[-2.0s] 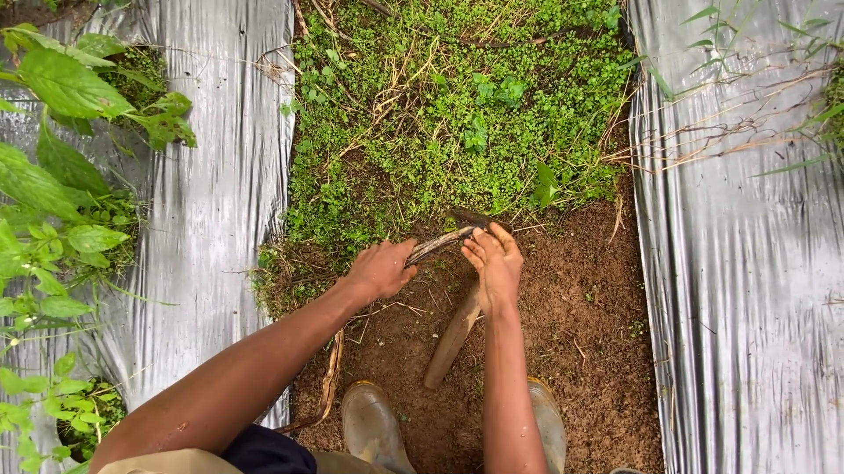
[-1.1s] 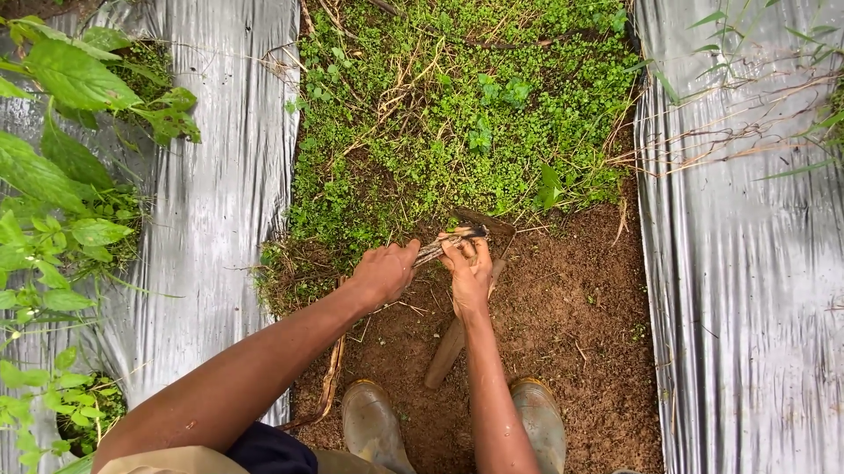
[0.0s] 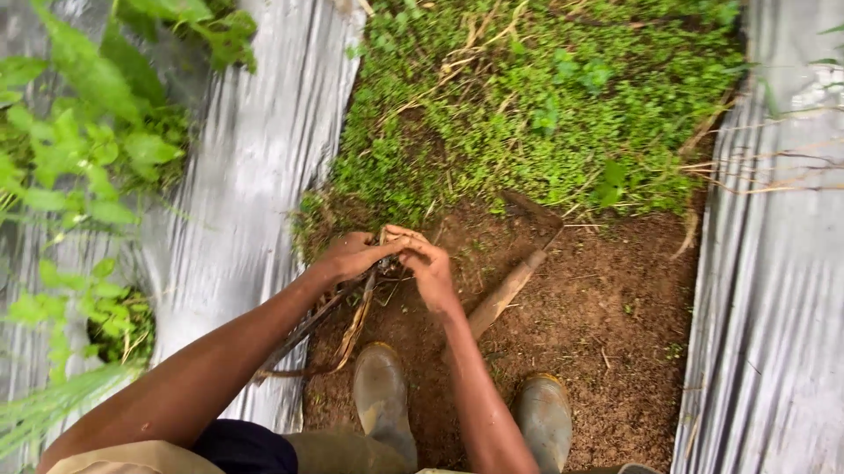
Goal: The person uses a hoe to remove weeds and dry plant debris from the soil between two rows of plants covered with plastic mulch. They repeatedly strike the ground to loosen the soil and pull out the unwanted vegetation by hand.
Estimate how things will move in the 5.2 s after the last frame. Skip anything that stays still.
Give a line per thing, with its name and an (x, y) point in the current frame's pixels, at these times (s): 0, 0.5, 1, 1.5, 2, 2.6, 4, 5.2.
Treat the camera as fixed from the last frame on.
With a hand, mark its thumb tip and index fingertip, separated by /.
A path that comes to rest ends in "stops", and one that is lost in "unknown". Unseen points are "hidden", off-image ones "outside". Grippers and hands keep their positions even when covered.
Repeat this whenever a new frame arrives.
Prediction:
small hoe with wooden handle: (512, 286) (512, 286) (520, 277) (646, 262) (716, 252) (708, 236) (673, 229) (721, 206)
bundle of folded dry sticks: (374, 261) (309, 268) (328, 269) hidden hidden hidden hidden hidden
tuft of long dry grass stems: (728, 166) (728, 166) (728, 166) (728, 166) (728, 166) (671, 166) (652, 167) (649, 157)
left hand: (405, 240)/(372, 237) (363, 271)/(319, 227) (455, 265)/(451, 227) (700, 217)/(691, 199) (656, 225)/(663, 216) (619, 200)/(618, 197) (608, 184)/(614, 185) (631, 182)/(621, 187)
right hand: (399, 257)/(390, 243) (523, 245)/(530, 236) (499, 263)/(507, 273) (616, 229)/(611, 241) (658, 238)/(674, 245) (663, 234)/(657, 239) (662, 246)/(659, 253) (670, 222)/(685, 222)

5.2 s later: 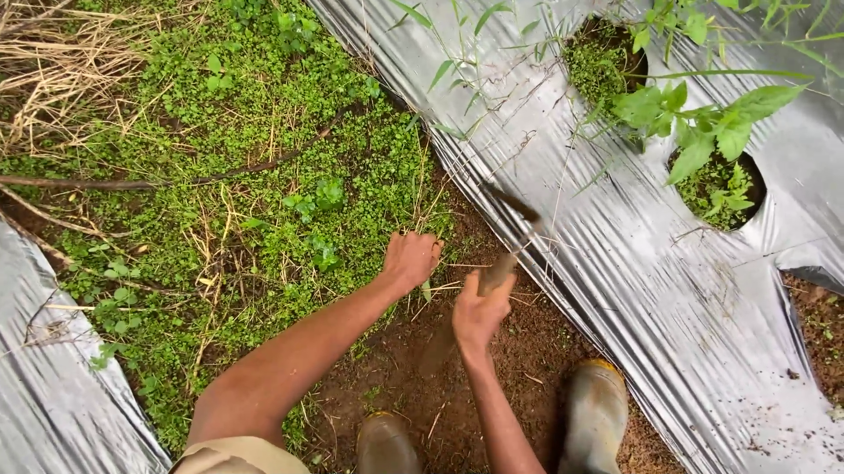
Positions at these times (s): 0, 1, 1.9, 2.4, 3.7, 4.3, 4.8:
small hoe with wooden handle: (485, 286) (481, 285) (470, 319) (465, 317) (440, 319) (460, 317) (461, 316)
tuft of long dry grass stems: (427, 211) (424, 214) (411, 221) (411, 219) (406, 227) (407, 225) (417, 214)
left hand: (430, 253)/(428, 262) (428, 270)/(424, 263) (410, 288)/(411, 262) (407, 278)/(413, 267) (397, 292)/(401, 284) (410, 292)/(404, 277) (441, 270)/(435, 248)
right hand: (476, 277)/(485, 268) (468, 277)/(474, 267) (464, 298)/(466, 299) (460, 299)/(462, 300) (431, 303)/(433, 305) (456, 298)/(459, 303) (455, 298)/(459, 302)

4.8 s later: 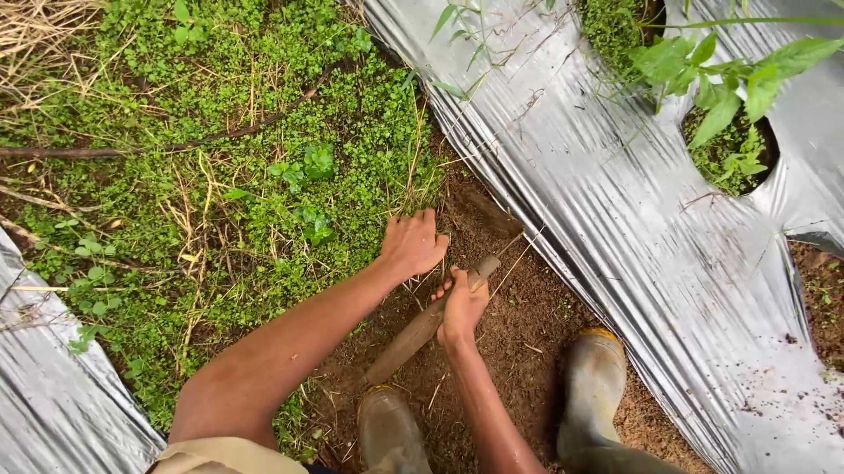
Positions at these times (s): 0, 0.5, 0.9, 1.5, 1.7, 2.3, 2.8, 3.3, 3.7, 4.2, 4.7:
small hoe with wooden handle: (462, 288) (482, 272) (492, 261) (435, 310) (450, 302) (399, 333) (388, 343) (455, 307) (412, 294) (439, 282) (436, 290)
tuft of long dry grass stems: (414, 182) (415, 180) (417, 182) (412, 192) (406, 194) (378, 194) (396, 189) (374, 190) (374, 192) (368, 197) (353, 206)
left hand: (440, 241)/(432, 218) (447, 226)/(439, 223) (443, 232)/(437, 232) (404, 241)/(402, 231) (396, 249)/(396, 237) (353, 248)/(356, 239) (388, 231)/(398, 224) (391, 256)/(399, 227) (379, 256)/(372, 234) (364, 254)/(365, 240) (348, 261)/(352, 253)
right hand: (455, 270)/(459, 274) (467, 267)/(467, 265) (476, 244)/(477, 242) (428, 295)/(428, 294) (442, 283)/(445, 287) (390, 320)/(393, 323) (378, 330)/(381, 331) (454, 288)/(458, 292) (400, 287)/(401, 284) (434, 263)/(438, 266) (432, 270)/(434, 273)

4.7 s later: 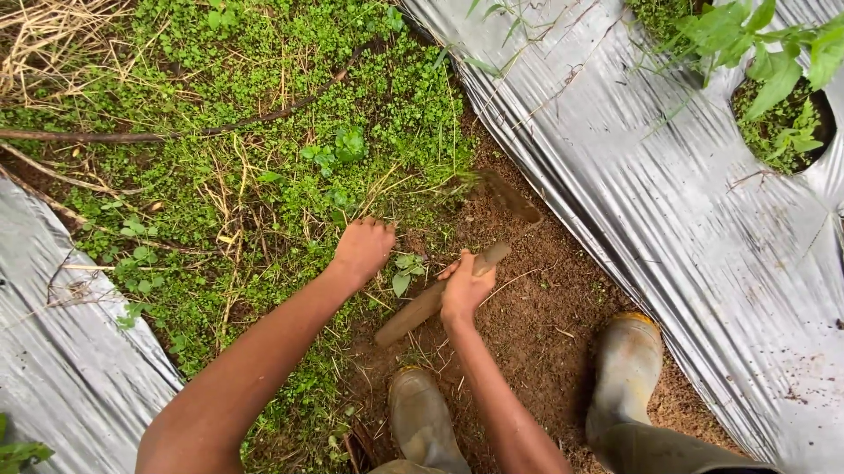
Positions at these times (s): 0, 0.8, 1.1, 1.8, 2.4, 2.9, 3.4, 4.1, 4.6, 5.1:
small hoe with wooden handle: (468, 273) (449, 283) (424, 304) (443, 302) (485, 279) (437, 299) (417, 327) (411, 337) (400, 360) (411, 353)
tuft of long dry grass stems: (385, 190) (375, 199) (377, 198) (380, 193) (374, 200) (364, 203) (379, 189) (376, 199) (357, 231) (315, 265)
left hand: (380, 245)/(384, 237) (380, 250)/(372, 257) (377, 251)/(375, 258) (375, 250)/(373, 255) (375, 245)/(368, 255) (367, 255)/(360, 258) (367, 250)/(366, 247) (360, 249)/(357, 254) (341, 290)/(334, 296) (339, 321)/(340, 301)
right hand: (464, 253)/(467, 256) (442, 271)/(442, 272) (413, 297)/(412, 296) (433, 298)/(433, 296) (484, 255)/(485, 257) (427, 286)/(425, 287) (403, 319)/(407, 325) (402, 324)/(404, 327) (384, 352)/(389, 355) (407, 334)/(412, 336)

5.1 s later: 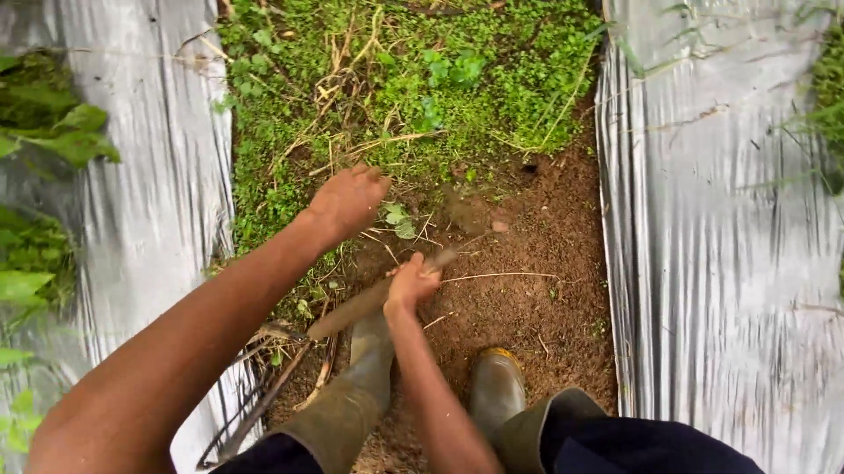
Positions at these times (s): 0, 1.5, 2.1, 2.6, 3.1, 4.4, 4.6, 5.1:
small hoe with wooden handle: (410, 274) (385, 277) (392, 285) (388, 277) (380, 276) (366, 299) (400, 299) (389, 296)
tuft of long dry grass stems: (382, 142) (327, 164) stops
left hand: (372, 204)/(383, 190) (358, 238)/(370, 223) (362, 222)/(384, 188) (356, 229)/(367, 224) (342, 224)/(353, 220) (369, 231)/(382, 217) (383, 258)/(393, 235) (356, 236)/(366, 236)
right hand: (417, 257)/(420, 262) (384, 258)/(383, 263) (389, 269)/(389, 274) (382, 258)/(381, 261) (375, 258)/(373, 260) (363, 285)/(362, 288) (399, 281)/(399, 284) (387, 280)/(388, 283)

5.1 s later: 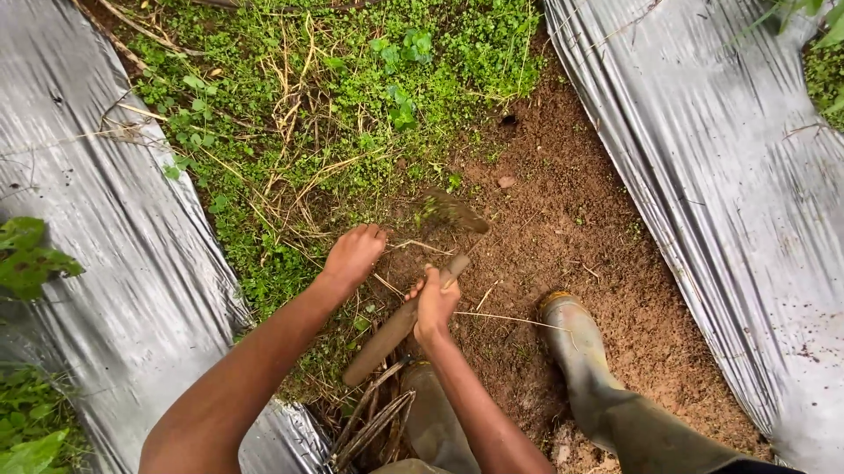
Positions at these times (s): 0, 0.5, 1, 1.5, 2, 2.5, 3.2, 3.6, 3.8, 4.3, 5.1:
small hoe with wooden handle: (435, 286) (464, 256) (462, 243) (446, 253) (428, 272) (396, 274) (402, 268) (394, 285) (392, 291) (392, 304) (384, 306)
left hand: (371, 246)/(380, 241) (355, 223)/(361, 208) (388, 253)/(414, 232) (373, 240)/(384, 235) (359, 246)/(368, 234) (343, 254)/(346, 220) (344, 259)/(350, 255) (321, 268)/(332, 251) (340, 264)/(345, 239) (352, 261)/(352, 252) (334, 271)/(337, 263)
right hand: (426, 271)/(429, 273) (457, 236)/(457, 241) (454, 228)/(456, 232) (439, 233)/(439, 236) (421, 252)/(424, 258) (387, 259)/(384, 262) (389, 254)/(388, 259) (379, 273)/(378, 278) (381, 280)/(377, 285) (379, 295)/(376, 298) (372, 294)/(364, 298)

